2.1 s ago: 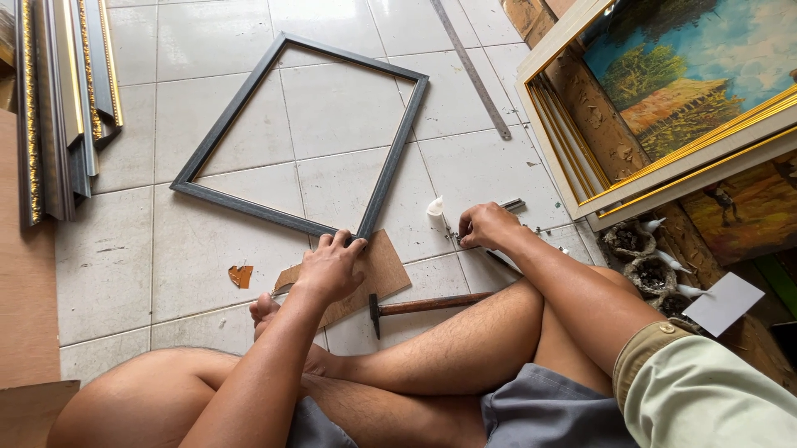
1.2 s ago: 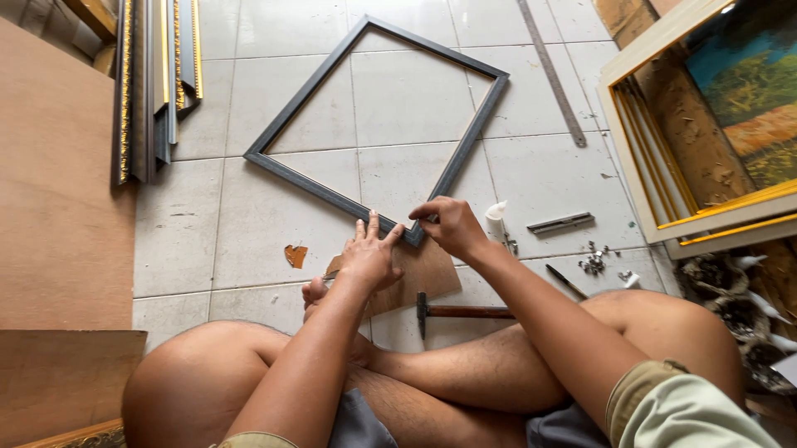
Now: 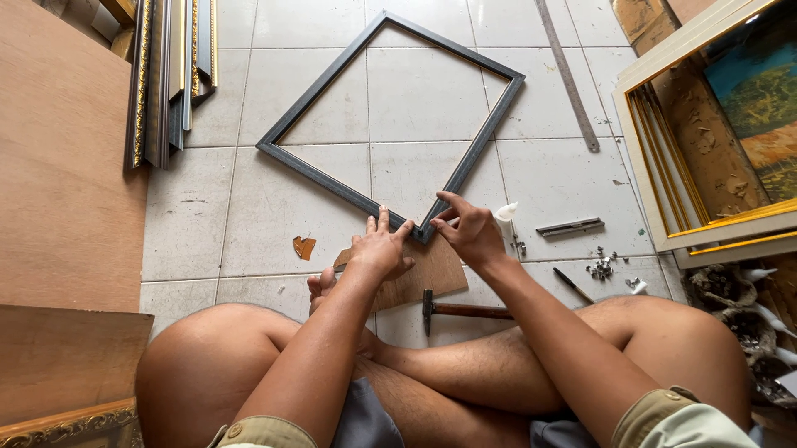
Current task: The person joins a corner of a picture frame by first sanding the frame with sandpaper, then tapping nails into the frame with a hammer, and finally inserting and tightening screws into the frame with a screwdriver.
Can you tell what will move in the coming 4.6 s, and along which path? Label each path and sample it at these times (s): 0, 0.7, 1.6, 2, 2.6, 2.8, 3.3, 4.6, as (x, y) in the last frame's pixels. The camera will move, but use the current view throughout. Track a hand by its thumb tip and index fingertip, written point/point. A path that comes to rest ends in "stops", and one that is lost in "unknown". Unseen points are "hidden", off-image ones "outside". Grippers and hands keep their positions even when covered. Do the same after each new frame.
hammer with wooden handle: (472, 310) (483, 294) (458, 235) (455, 244) (458, 230) (456, 252) (462, 245) (458, 253)
left hand: (412, 262)/(412, 223) (411, 273)/(412, 228) (408, 270)/(415, 229) (421, 274)/(425, 239) stops
right hand: (435, 221)/(438, 193) (453, 310)/(450, 300) (450, 231)/(445, 222) (444, 237)/(435, 217) (451, 224)/(442, 197) (440, 240)/(428, 215) (446, 234)/(438, 211) (441, 243)/(432, 219)

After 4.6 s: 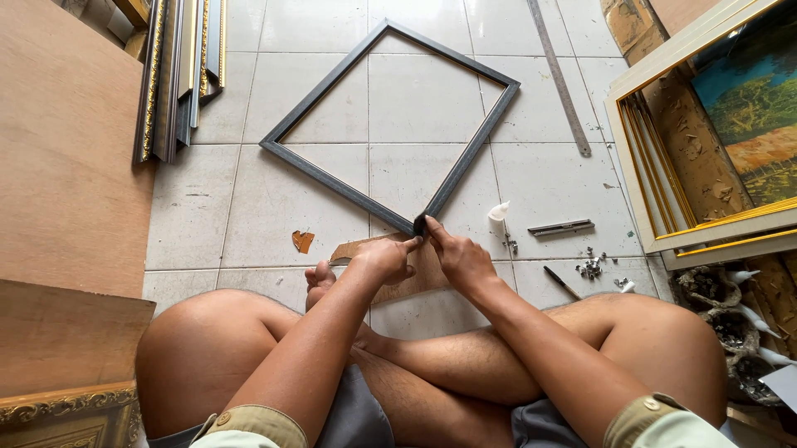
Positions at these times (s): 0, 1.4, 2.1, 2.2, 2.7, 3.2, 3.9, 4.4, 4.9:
hammer with wooden handle: (451, 250) (453, 234) (470, 282) (468, 286) (453, 282) stops
small metal nail: hidden hidden hidden hidden (504, 244) (468, 237) (416, 226) stops
left hand: (414, 268)/(418, 240) (413, 267)/(420, 239) (412, 242)/(409, 238) (412, 247)/(412, 238) (406, 254)/(408, 236) (405, 265)/(402, 221) stops
right hand: (434, 239)/(426, 217) (436, 221)/(427, 192) (446, 288)/(446, 273) (455, 276)/(455, 266) (508, 245)/(502, 240) (446, 230)/(445, 229) (421, 229)/(416, 223) stops

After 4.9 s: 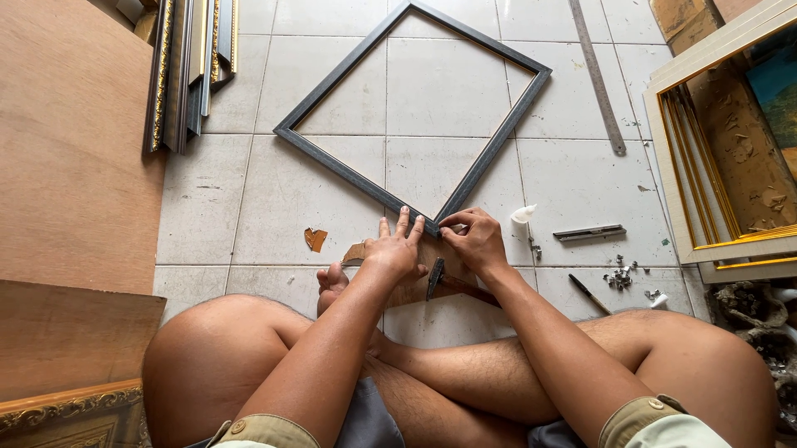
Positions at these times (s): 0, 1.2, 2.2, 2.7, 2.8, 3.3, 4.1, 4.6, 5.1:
hammer with wooden handle: (471, 290) (471, 290) (471, 290) (471, 290) (471, 290) (471, 290) (482, 297) (505, 254) (475, 259)
right hand: (443, 230)/(439, 220) (441, 231)/(440, 220) (443, 226)/(440, 212) (440, 229)/(440, 211) (439, 229)/(440, 211) (441, 230)/(440, 210) (445, 287)/(451, 267) (481, 246)/(476, 234) (459, 247)/(450, 220)

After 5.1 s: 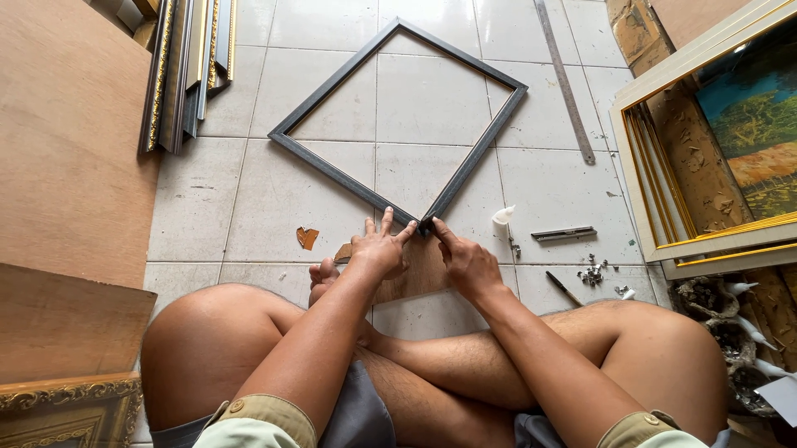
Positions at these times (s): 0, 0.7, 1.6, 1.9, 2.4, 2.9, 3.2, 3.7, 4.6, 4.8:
hammer with wooden handle: (458, 254) (459, 254) (465, 231) (458, 246) (460, 241) (462, 249) (464, 241) (460, 243) (457, 278) (458, 281)
left hand: (406, 264)/(412, 225) (406, 264)/(412, 225) (405, 262)/(408, 222) (405, 262)/(407, 222) (406, 262)/(407, 221) (408, 264)/(408, 221) (413, 265)/(422, 226) (416, 262)/(422, 235) (392, 243)/(399, 212) (401, 239)/(393, 219)
right hand: (444, 243)/(436, 217) (445, 244)/(438, 219) (446, 220)/(445, 187) (444, 238)/(435, 210) (444, 234)/(438, 208) (446, 242)/(441, 224) (455, 242)/(454, 224) (447, 248)/(453, 226) (419, 278)/(423, 272) (418, 286)/(424, 275)

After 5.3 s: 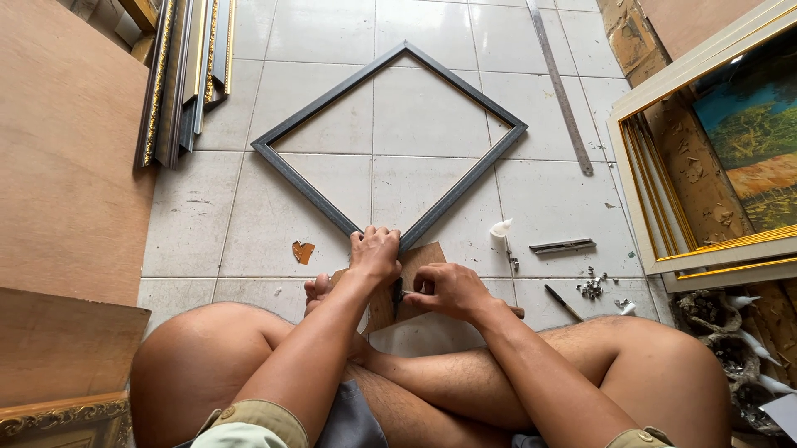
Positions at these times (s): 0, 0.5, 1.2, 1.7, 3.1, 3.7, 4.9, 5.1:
dark grey picture frame: (390, 149) (440, 147) (447, 150) (409, 156) (313, 157) (356, 147) stops
left hand: (395, 263)/(395, 240) (391, 249)/(400, 230) (344, 220)/(360, 203) (413, 202)/(402, 221) (404, 269)/(401, 244) (402, 263)/(400, 239) (408, 265)/(404, 235) (410, 261)/(410, 246)
right hand: (408, 294)/(416, 290) (442, 230)/(444, 230) (504, 211)/(494, 202) (453, 230)/(433, 230) (423, 280)/(420, 270) (429, 279)/(439, 272) (438, 275)/(451, 270) (483, 271)/(486, 264)

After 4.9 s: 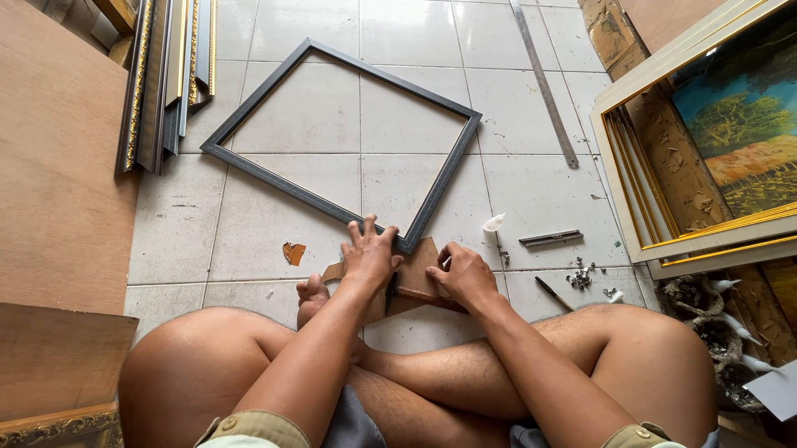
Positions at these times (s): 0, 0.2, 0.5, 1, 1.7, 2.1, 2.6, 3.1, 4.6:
small metal nail: hidden hidden hidden hidden hidden (503, 256) (439, 248) (448, 253) (446, 255)
left hand: (400, 261)/(396, 232) (402, 257)/(401, 243) (400, 258)/(403, 246) (396, 259)/(403, 247) (396, 260)/(402, 247) (396, 258)/(402, 246) (388, 256)/(396, 242) (387, 251)/(396, 241) (387, 254)/(397, 235)
right hand: (431, 269)/(443, 264) (475, 264)/(478, 257) (515, 249)/(513, 242) (518, 247)/(512, 241) (515, 247)/(512, 242) (508, 255)/(504, 254) (446, 249)/(444, 244) (455, 253)/(451, 244) (450, 256)/(446, 251)

